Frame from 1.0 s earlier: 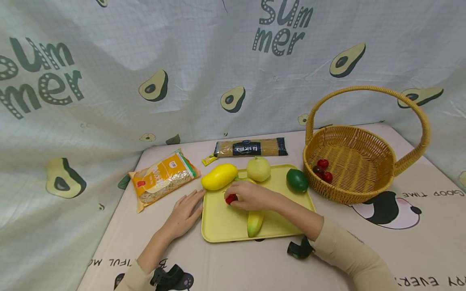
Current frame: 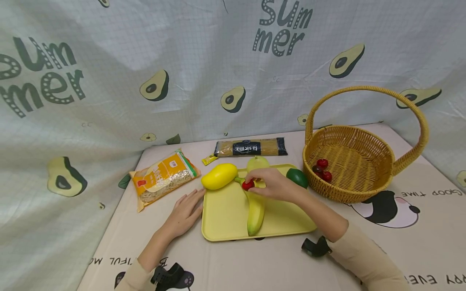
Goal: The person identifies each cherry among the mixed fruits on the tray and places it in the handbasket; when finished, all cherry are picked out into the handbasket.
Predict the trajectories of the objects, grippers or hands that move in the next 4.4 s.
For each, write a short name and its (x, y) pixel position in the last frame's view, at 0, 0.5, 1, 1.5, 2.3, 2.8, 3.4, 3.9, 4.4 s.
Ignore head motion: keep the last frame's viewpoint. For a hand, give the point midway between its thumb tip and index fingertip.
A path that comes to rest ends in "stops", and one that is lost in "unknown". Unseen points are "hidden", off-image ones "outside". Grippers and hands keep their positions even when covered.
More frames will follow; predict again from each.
red cherry: (248, 185) (259, 178) (270, 173) (284, 168) (310, 160) (323, 156) (332, 161) (331, 166) (329, 168)
right hand: (245, 188) (256, 180) (266, 175) (280, 171) (305, 162) (318, 159) (326, 163) (326, 168) (327, 168)

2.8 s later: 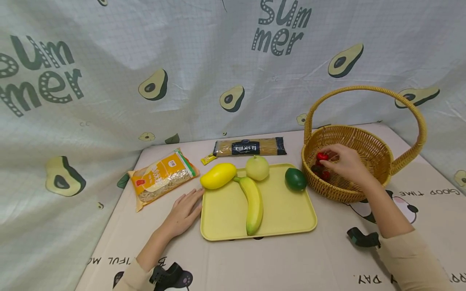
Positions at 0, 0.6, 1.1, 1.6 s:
red cherry: (322, 156) (331, 161) (330, 165) (328, 168)
right hand: (317, 159) (325, 163) (325, 167) (326, 167)

